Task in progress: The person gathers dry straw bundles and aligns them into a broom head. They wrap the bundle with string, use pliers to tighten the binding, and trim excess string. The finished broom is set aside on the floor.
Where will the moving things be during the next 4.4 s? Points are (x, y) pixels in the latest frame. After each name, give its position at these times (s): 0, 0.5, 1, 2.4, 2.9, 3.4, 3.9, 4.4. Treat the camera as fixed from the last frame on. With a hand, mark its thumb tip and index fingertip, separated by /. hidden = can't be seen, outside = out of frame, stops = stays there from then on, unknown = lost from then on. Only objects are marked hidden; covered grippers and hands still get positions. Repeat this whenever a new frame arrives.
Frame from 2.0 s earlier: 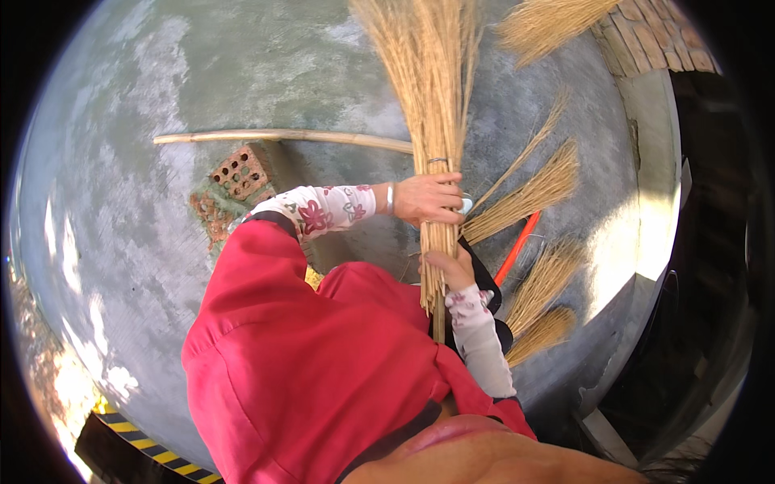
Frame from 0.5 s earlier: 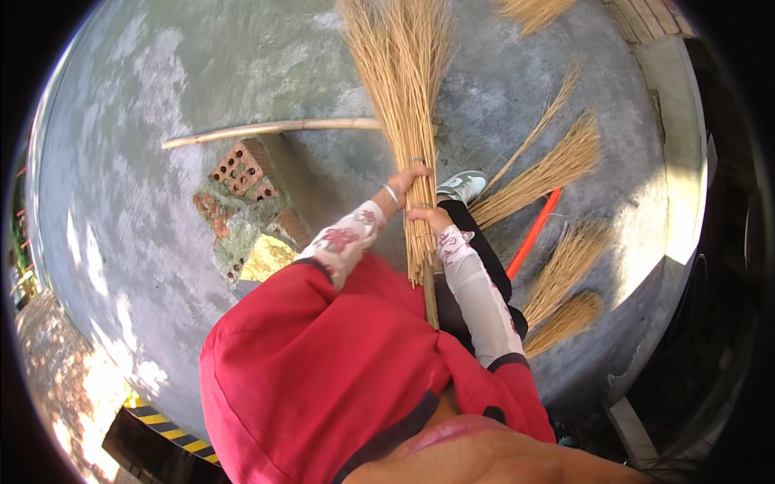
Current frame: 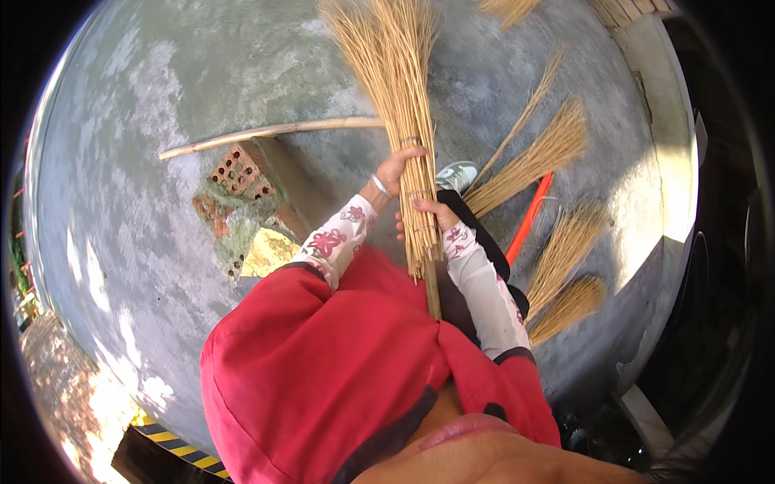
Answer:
wire-bound straw broom with bamboo handle: (412, 139) (468, 203) (490, 214) (516, 242) (546, 297) (532, 269) (503, 267) (501, 274)
loose bundle of dry straw: hidden hidden (499, 112) hidden (579, 197) (533, 182) (499, 172) (493, 190)
left hand: (423, 151)/(427, 151) (480, 132)/(491, 130) (480, 164)/(493, 158) (480, 59)/(496, 67) (532, 114)/(560, 118) (539, 249)/(532, 214) (488, 232)/(505, 225) (479, 230)/(489, 229)
right hand: (415, 201)/(401, 203) (447, 220)/(439, 211) (458, 270)/(446, 245) (504, 324)/(475, 288) (535, 348)/(512, 343) (496, 279)/(515, 268) (463, 298)/(497, 262) (478, 280)/(479, 265)

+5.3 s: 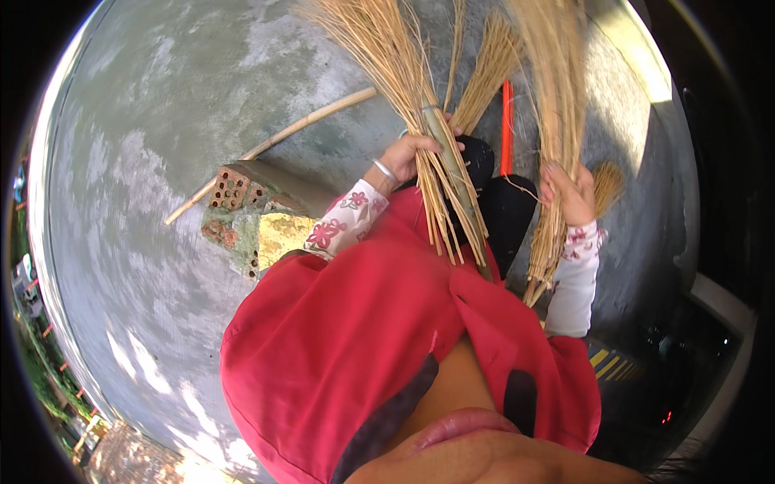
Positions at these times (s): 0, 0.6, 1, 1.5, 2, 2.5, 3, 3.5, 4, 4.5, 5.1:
wire-bound straw broom with bamboo handle: (424, 111) (423, 120) (448, 112) (448, 112) (457, 99) (483, 86) (531, 134) (531, 134) (531, 134) (494, 116) (493, 115)
loose bundle of dry straw: (559, 133) (483, 131) (513, 141) (516, 143) (514, 131) (528, 138) (544, 133) (478, 121) (425, 74) (251, 88) (279, 122)
left hand: (437, 148)/(451, 119) (433, 141)/(434, 135) (423, 140)/(425, 132) (351, 92)/(371, 89) (322, 76)/(342, 87) (309, 89)/(325, 98) (436, 104)/(440, 123) (431, 111)/(456, 135) (455, 109)/(452, 98) (255, 115)/(244, 114) (279, 168)/(257, 152)
right hand: (548, 163)/(543, 160) (473, 190)/(478, 175) (481, 193)/(488, 185) (483, 199)/(487, 185) (487, 202)/(488, 183) (497, 176)/(495, 168) (509, 184)/(520, 183) (464, 188)/(477, 178) (422, 172)/(445, 138) (492, 184)/(513, 164) (485, 188)/(508, 170)

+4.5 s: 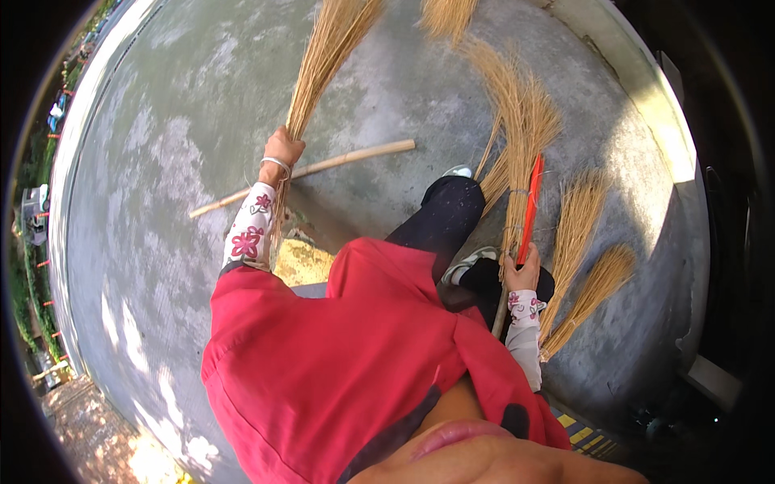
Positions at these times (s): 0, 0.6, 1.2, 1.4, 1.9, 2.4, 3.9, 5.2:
wire-bound straw broom with bamboo handle: (518, 191) (518, 189) (548, 198) (554, 200) (574, 213) (543, 200) (505, 211) (518, 196)
loose bundle of dry straw: (300, 115) (319, 153) (322, 146) stops
left hand: (299, 142)/(289, 138) (310, 197)/(292, 177) (321, 186)/(284, 156) (315, 180)/(279, 158) (417, 154)/(419, 137) (550, 216)/(545, 208) (495, 171)/(508, 177) (505, 175)/(502, 174)
right hand: (505, 255)/(528, 239) (498, 257)/(523, 243) (508, 270)/(526, 253) (510, 273)/(540, 257) (513, 293)/(553, 278) (485, 313)/(519, 297) (474, 299)/(491, 290) (485, 284)/(481, 279)

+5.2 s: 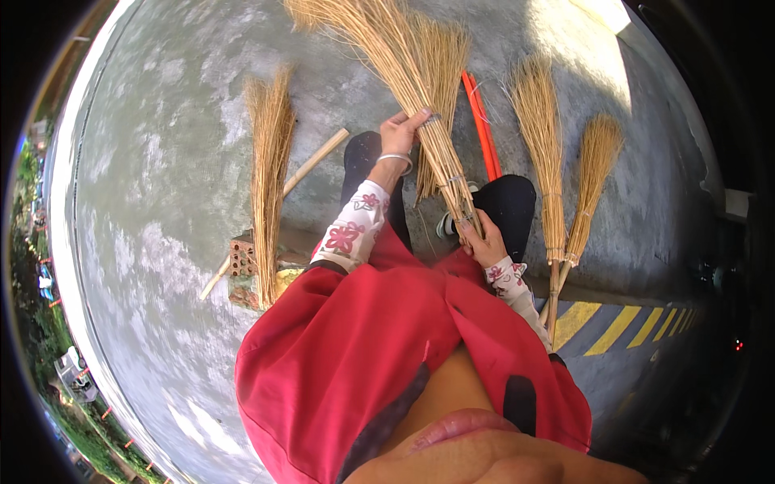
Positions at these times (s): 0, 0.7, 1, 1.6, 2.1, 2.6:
wire-bound straw broom with bamboo handle: (430, 123) (423, 126) (425, 126) (421, 134) (405, 77) (367, 88)
left hand: (425, 111)/(425, 112) (412, 100)/(425, 106) (409, 96)/(425, 101) (402, 96)/(412, 101) (430, 99)/(423, 91) (377, 81)/(384, 83)
right hand: (462, 221)/(459, 218) (479, 210)/(456, 236) (472, 215)/(457, 236) (458, 237)/(461, 239) (472, 217)/(468, 221) (455, 261)/(453, 248)

